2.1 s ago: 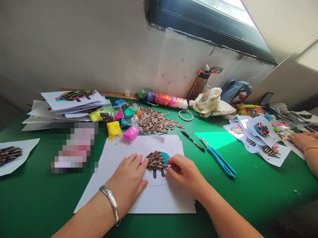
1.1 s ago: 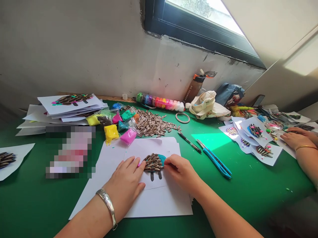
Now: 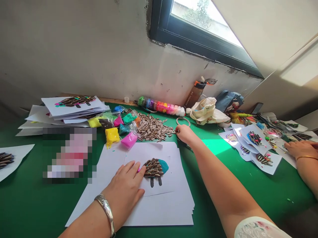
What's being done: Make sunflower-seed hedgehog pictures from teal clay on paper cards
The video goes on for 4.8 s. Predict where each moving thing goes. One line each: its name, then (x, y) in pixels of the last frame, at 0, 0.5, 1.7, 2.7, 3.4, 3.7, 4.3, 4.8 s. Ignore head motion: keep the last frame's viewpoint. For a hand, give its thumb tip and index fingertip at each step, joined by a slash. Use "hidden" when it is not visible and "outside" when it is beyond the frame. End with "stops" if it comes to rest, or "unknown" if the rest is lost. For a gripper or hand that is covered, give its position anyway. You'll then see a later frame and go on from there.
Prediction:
striped sunflower seed: hidden (168, 132) (167, 157) (161, 160) (162, 161) (160, 160) hidden hidden
striped sunflower seed: hidden hidden hidden hidden hidden hidden (158, 141) (171, 142)
right hand: (177, 133)/(175, 132) (172, 135)/(166, 133) (170, 155)/(168, 157) (166, 160)/(162, 162) (167, 160)/(165, 163) (166, 160)/(163, 164) (162, 140)/(159, 144) (172, 143)/(168, 144)

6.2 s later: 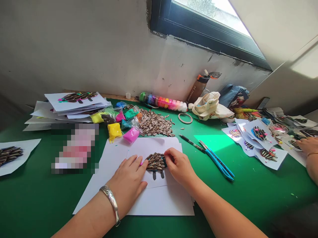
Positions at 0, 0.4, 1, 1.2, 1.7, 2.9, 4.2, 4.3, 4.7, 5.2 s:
striped sunflower seed: hidden hidden hidden hidden (168, 131) (167, 159) (165, 159) (165, 160) hidden hidden
striped sunflower seed: hidden hidden hidden hidden hidden hidden hidden hidden (173, 133) (172, 148)
right hand: (167, 156)/(164, 158) (167, 156)/(165, 158) (171, 151)/(169, 154) (176, 140)/(173, 142) (171, 134)/(168, 137) (171, 159)/(167, 161) (169, 161)/(167, 164) (169, 160)/(167, 163) (176, 134)/(173, 138) (174, 148)/(172, 150)

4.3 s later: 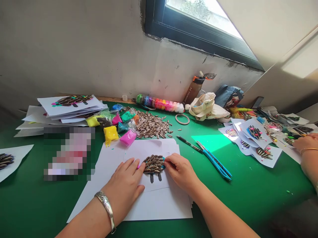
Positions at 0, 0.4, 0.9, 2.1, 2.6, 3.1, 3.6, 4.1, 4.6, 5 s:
striped sunflower seed: hidden (170, 135) (170, 150) (165, 166) (165, 166) (163, 166) (163, 166) (164, 166) hidden hidden
right hand: (167, 162)/(165, 166) (173, 136)/(171, 140) (172, 150)/(169, 152) (170, 166)/(166, 169) (170, 167)/(167, 169) (170, 166)/(163, 167) (169, 166)/(162, 168) (168, 166)/(166, 170) (170, 163)/(166, 162) (169, 164)/(163, 166)

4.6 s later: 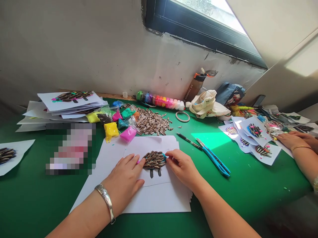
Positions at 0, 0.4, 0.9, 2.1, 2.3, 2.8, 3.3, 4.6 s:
right hand: (169, 159)/(165, 158) (168, 160)/(162, 162) (170, 156)/(165, 158) (171, 155)/(167, 157) (170, 155)/(167, 157) (169, 154)/(166, 157) (169, 153)/(167, 156) (170, 133)/(165, 133)

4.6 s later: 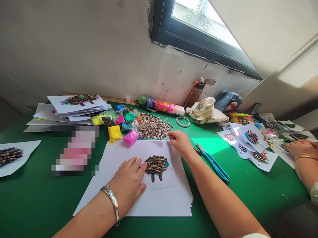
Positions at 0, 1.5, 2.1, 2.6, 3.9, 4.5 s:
striped sunflower seed: (168, 135) (158, 153) (166, 150) (168, 164) stops
right hand: (171, 138)/(166, 137) (162, 150)/(156, 153) (169, 150)/(167, 153) (174, 162)/(169, 163) stops

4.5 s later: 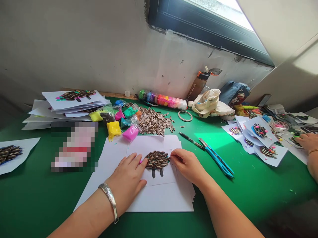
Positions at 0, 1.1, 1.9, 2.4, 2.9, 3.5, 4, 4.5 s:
left hand: (142, 177)/(147, 161) (142, 177)/(148, 162) (140, 175)/(144, 163) (140, 179)/(142, 170) (140, 181)/(141, 168) (133, 154)/(135, 149) (127, 147)/(131, 145) (120, 143)/(124, 140)
right hand: (174, 157)/(171, 161) (172, 156)/(167, 155) (177, 147)/(174, 149) (177, 147)/(174, 149) (176, 147)/(174, 149) (176, 148)/(173, 150) (175, 149)/(172, 151) (167, 136)/(166, 140)

